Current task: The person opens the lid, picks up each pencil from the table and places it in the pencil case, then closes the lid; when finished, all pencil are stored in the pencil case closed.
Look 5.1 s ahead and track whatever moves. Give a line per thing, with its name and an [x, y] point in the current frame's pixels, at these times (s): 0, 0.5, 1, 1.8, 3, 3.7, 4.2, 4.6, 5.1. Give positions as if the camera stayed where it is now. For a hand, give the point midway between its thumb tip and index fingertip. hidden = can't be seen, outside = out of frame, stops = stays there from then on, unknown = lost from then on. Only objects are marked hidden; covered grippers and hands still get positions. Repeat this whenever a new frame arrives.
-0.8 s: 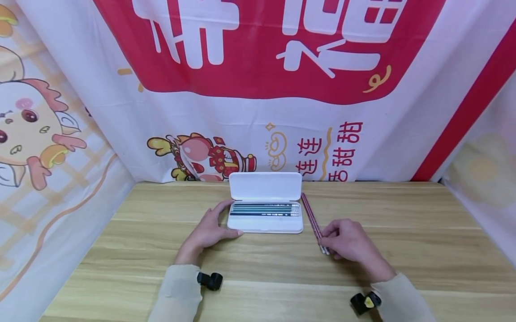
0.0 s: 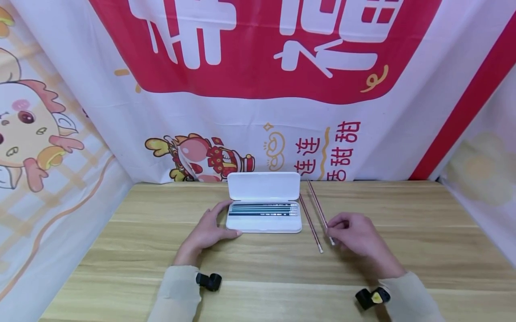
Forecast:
red pencil: [321, 213] [324, 201] [322, 201] [286, 190] [262, 209] stops
right hand: [322, 230] [328, 219] [326, 217] [305, 200] [280, 206] stops

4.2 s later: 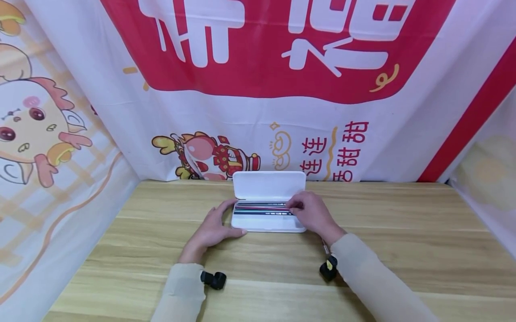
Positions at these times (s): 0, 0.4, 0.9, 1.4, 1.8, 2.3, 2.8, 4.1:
right hand: [285, 209] [285, 208] [285, 206] [285, 206] [284, 205] [286, 206] [297, 212] [316, 235]

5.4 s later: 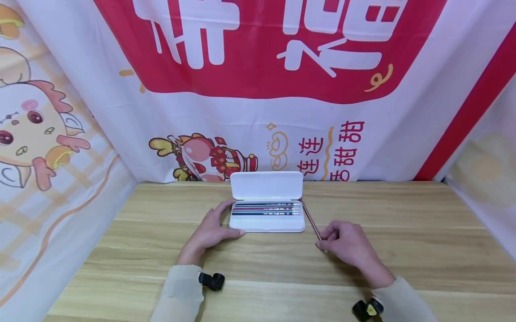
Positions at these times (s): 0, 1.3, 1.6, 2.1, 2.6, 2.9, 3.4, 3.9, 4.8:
red pencil: [313, 224] [320, 213] [327, 210] [332, 194] [330, 185] [327, 187] [308, 195] [278, 201] [266, 204]
right hand: [316, 241] [332, 224] [338, 218] [349, 208] [352, 201] [348, 202] [331, 203] [304, 199] [288, 200]

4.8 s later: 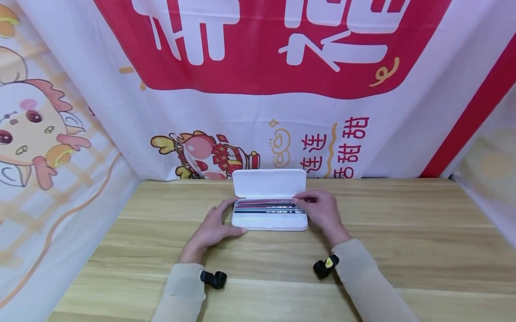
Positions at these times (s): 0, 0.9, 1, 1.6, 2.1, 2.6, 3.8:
right hand: [291, 198] [292, 198] [292, 198] [302, 192] [302, 187] [298, 185] unknown

